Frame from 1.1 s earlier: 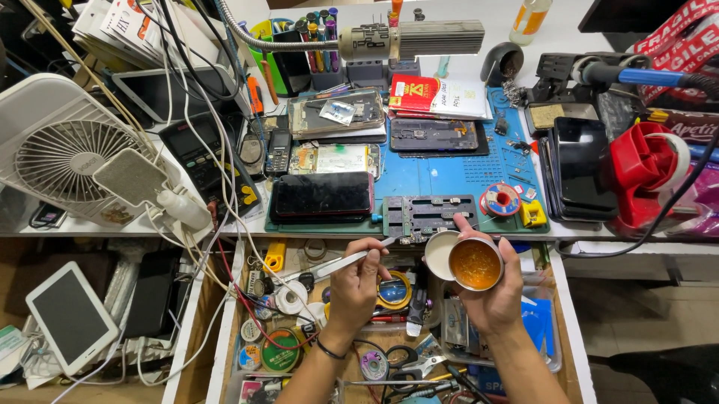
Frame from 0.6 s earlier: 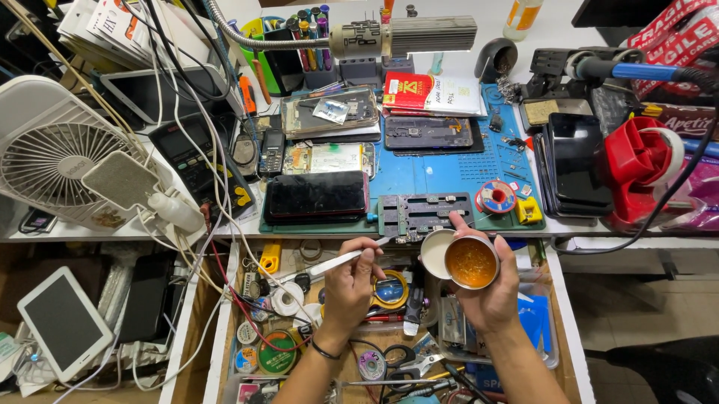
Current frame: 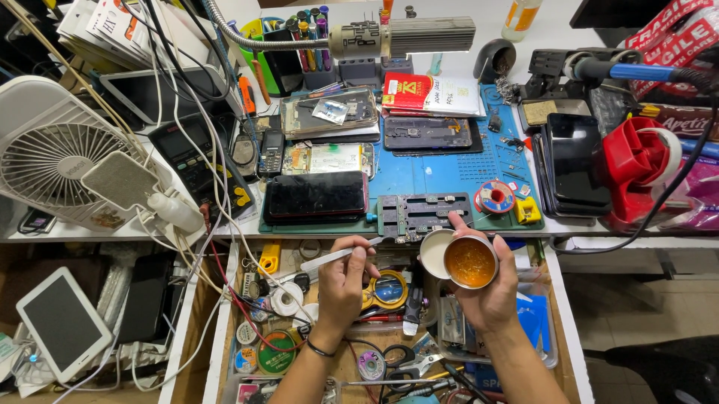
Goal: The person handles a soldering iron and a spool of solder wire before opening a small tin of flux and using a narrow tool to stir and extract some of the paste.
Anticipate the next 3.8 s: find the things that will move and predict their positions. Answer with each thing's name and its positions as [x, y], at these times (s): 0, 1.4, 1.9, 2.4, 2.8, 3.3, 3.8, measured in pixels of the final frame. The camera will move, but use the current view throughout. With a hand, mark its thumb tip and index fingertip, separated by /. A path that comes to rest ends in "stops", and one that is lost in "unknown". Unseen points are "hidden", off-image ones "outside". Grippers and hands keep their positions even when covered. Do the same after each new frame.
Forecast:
narrow metal tool: [336, 255] [341, 259] [348, 265] stops
left hand: [360, 250]/[371, 249] [363, 249]/[369, 255] [366, 252]/[371, 262] stops

